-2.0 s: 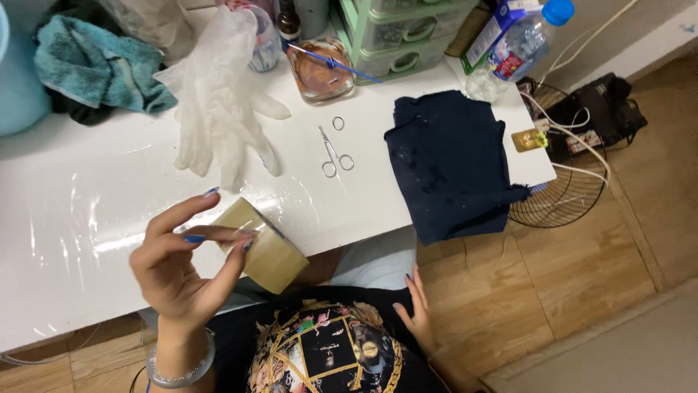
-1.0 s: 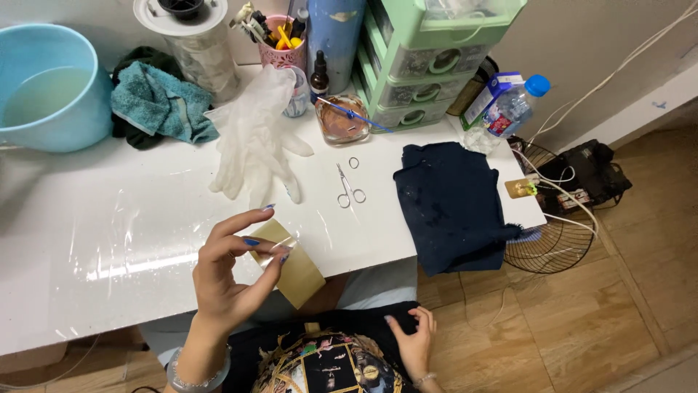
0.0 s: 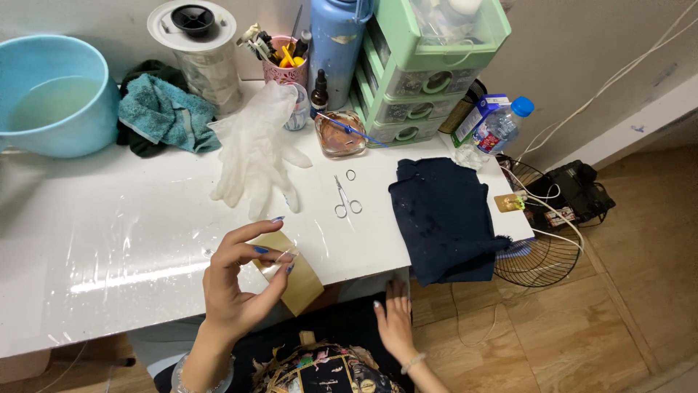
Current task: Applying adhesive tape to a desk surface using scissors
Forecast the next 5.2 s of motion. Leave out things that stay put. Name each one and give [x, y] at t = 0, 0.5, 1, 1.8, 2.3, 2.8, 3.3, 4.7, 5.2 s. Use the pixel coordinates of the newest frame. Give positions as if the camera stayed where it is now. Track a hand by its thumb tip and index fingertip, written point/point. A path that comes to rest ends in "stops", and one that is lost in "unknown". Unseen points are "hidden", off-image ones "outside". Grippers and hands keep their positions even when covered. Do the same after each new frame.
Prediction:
roll of clear packing tape: [291, 275] [288, 274] [292, 274] [293, 278] [285, 273] [272, 273] [248, 267] [235, 255] [237, 254]
gray round lid with black knob: [192, 24] [192, 24] [192, 24] [192, 24] [192, 24] [192, 24] [186, 22] [155, 181] [155, 181]
left hand: [286, 263]/[262, 257] [280, 261]/[257, 253] [283, 258]/[260, 251] [283, 261]/[260, 254] [283, 257]/[262, 248] [282, 256]/[261, 246] [268, 257]/[248, 249] [259, 251]/[238, 245] [262, 252]/[238, 246]
right hand: [377, 304]/[382, 308] [388, 311]/[388, 303] [420, 310]/[416, 309] [445, 310]/[445, 307] [533, 292]/[538, 295] [397, 165]/[372, 184] [219, 31]/[217, 47] [176, 23]/[160, 10] [215, 25]/[201, 30]

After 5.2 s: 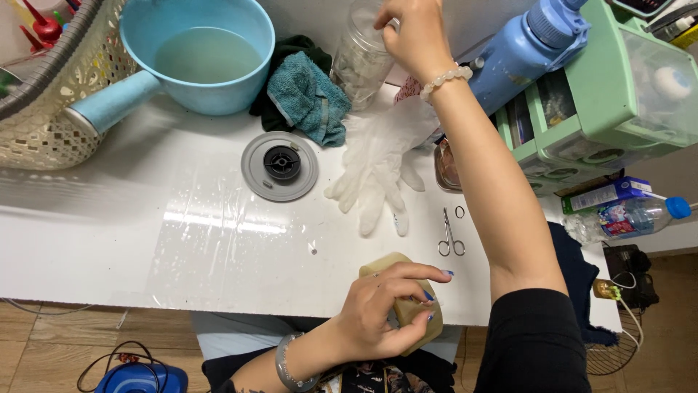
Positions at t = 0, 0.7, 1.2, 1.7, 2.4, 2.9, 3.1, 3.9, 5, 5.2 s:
roll of clear packing tape: [408, 301] [407, 290] [421, 307] [426, 318] [284, 376] [187, 366] [170, 360] outside [107, 376] [105, 376]
left hand: [430, 306]/[420, 298] [427, 302]/[396, 304] [472, 351]/[474, 383] [449, 369]/[435, 293] outside/[276, 388] outside/[176, 381] outside/[154, 374] outside outside outside
right hand: [393, 27]/[378, 28] [453, 259]/[471, 274] [461, 335]/[461, 329] [459, 323]/[468, 320] [322, 317]/[324, 312] [148, 312]/[161, 313] [123, 297]/[137, 298] [115, 143]/[127, 146] [166, 139]/[159, 143] [162, 139]/[154, 144]

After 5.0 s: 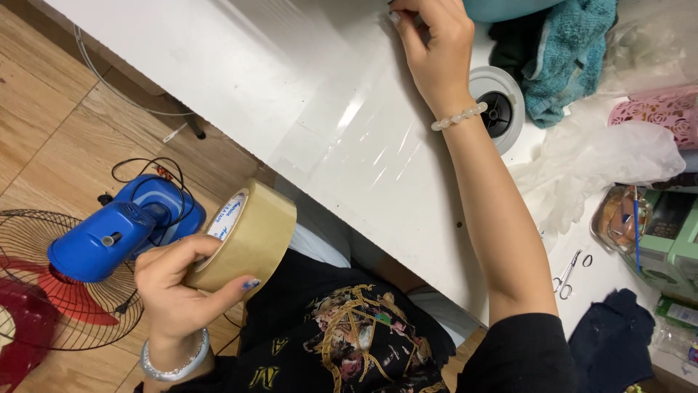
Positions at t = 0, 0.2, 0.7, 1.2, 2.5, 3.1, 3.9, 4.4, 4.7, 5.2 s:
roll of clear packing tape: [243, 241] [241, 240] [242, 236] [242, 236] [243, 237] [243, 237] [237, 232] [240, 224] [255, 203] [254, 189]
left hand: [254, 272]/[222, 261] [253, 272]/[221, 260] [252, 269]/[219, 260] [253, 268]/[219, 258] [257, 265]/[222, 259] [257, 264]/[222, 258] [243, 256]/[215, 249] [231, 253]/[216, 240] [231, 235]/[229, 223] [258, 199]/[242, 153]
right hand: [402, 13]/[395, 15] [401, 11]/[393, 14] [403, 11]/[395, 12] [405, 13]/[396, 15] [401, 17]/[395, 15] [379, 103]/[367, 57] [315, 184]/[304, 117] [296, 231]/[263, 178] [307, 234]/[293, 173] [473, 339]/[488, 312]

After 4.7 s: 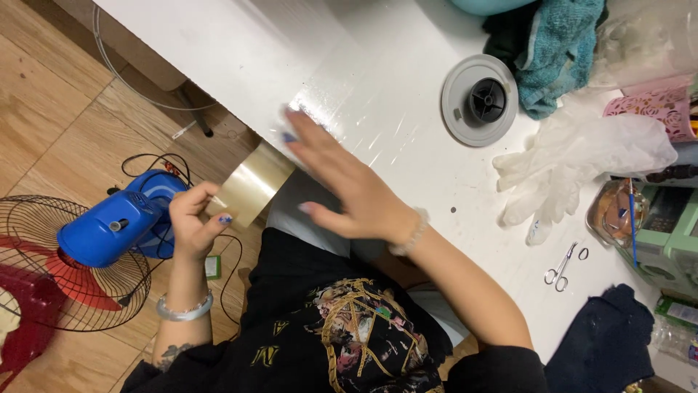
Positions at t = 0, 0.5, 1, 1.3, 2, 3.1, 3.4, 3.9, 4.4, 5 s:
roll of clear packing tape: [252, 186] [251, 172] [251, 167] [244, 168] [256, 195] [253, 199] [253, 202] [246, 211] [245, 213] [253, 211]
small metal scissors: [563, 267] [563, 267] [563, 267] [563, 267] [522, 314] [523, 354] [434, 318] [331, 207] [332, 183] [333, 185]
left hand: [228, 214]/[227, 205] [255, 182]/[242, 138] [249, 146]/[248, 128] [234, 149]/[230, 119] [255, 177]/[266, 167] [257, 172]/[265, 172] [258, 173]/[265, 172] [251, 179]/[261, 172] [253, 175]/[266, 173] [259, 167]/[274, 172]
right hand: [296, 204]/[284, 142] [460, 321]/[474, 294] [559, 357]/[570, 345] [531, 301]/[558, 283] [516, 335]/[532, 330] [515, 357]/[522, 355] [426, 340]/[453, 338] [329, 227]/[331, 196] [318, 202]/[321, 188] [313, 208]/[318, 193]

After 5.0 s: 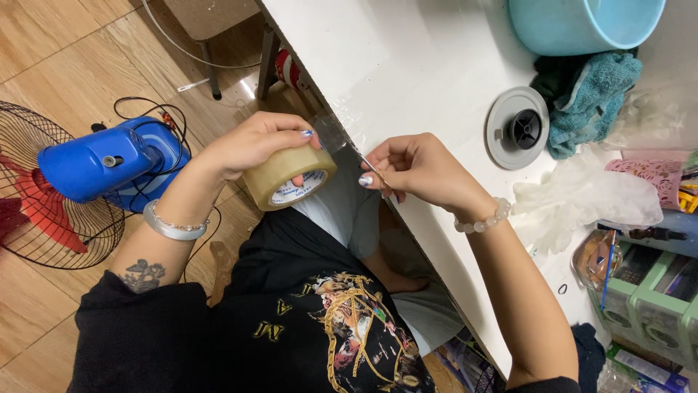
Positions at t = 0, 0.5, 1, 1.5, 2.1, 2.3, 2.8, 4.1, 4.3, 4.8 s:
roll of clear packing tape: [290, 176] [290, 175] [290, 175] [293, 173] [293, 174] [293, 176] [292, 179] [255, 209] [263, 212] [297, 234]
small metal scissors: [374, 170] [368, 163] [363, 158] [364, 154] [358, 151] [355, 148] [351, 142] [420, 152] stops
left hand: [309, 134]/[320, 143] [312, 138]/[322, 145] [310, 137]/[322, 145] [314, 140]/[321, 145] [314, 140]/[321, 147] [314, 142]/[322, 147] [310, 143]/[320, 148] [266, 182]/[275, 182] [282, 196]/[288, 193] [291, 251]/[305, 207]
right hand: [362, 184]/[365, 173] [354, 175]/[361, 165] [350, 170]/[358, 158] [351, 169]/[358, 158] [347, 165]/[354, 152] [344, 160]/[353, 148] [337, 153]/[347, 141] [328, 176]/[321, 143] [297, 197]/[314, 148] [330, 229]/[332, 231]

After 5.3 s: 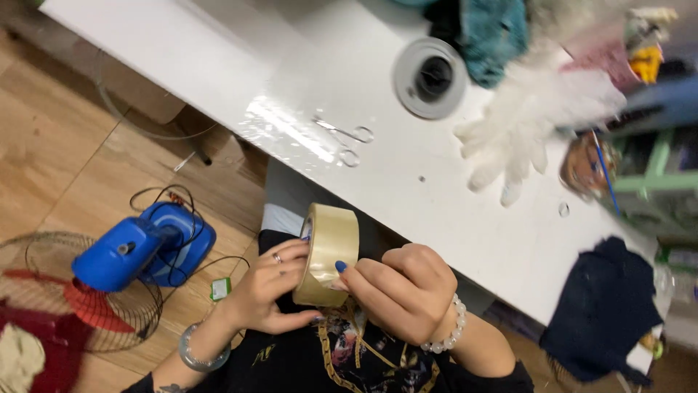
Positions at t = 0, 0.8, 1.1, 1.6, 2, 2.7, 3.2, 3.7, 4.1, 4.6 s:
roll of clear packing tape: [327, 255] [461, 315] [463, 314] [465, 313] [465, 361] [374, 344] [250, 291] [145, 216] [163, 203] [176, 188]
left hand: [326, 314]/[320, 282] [417, 325]/[422, 315] [405, 350]/[420, 289] [422, 344]/[427, 331] outside/[429, 381] [355, 392]/[337, 349] [246, 340]/[217, 315] [146, 241]/[132, 213] [170, 213]/[154, 217] [187, 192]/[160, 202]
right hand: [355, 287]/[351, 270] [503, 343]/[495, 333] [507, 352]/[499, 345] [520, 354]/[521, 338] [542, 341]/[542, 335] [617, 256]/[610, 263] [422, 80]/[420, 93] [289, 1]/[291, 12] outside/[291, 3] outside

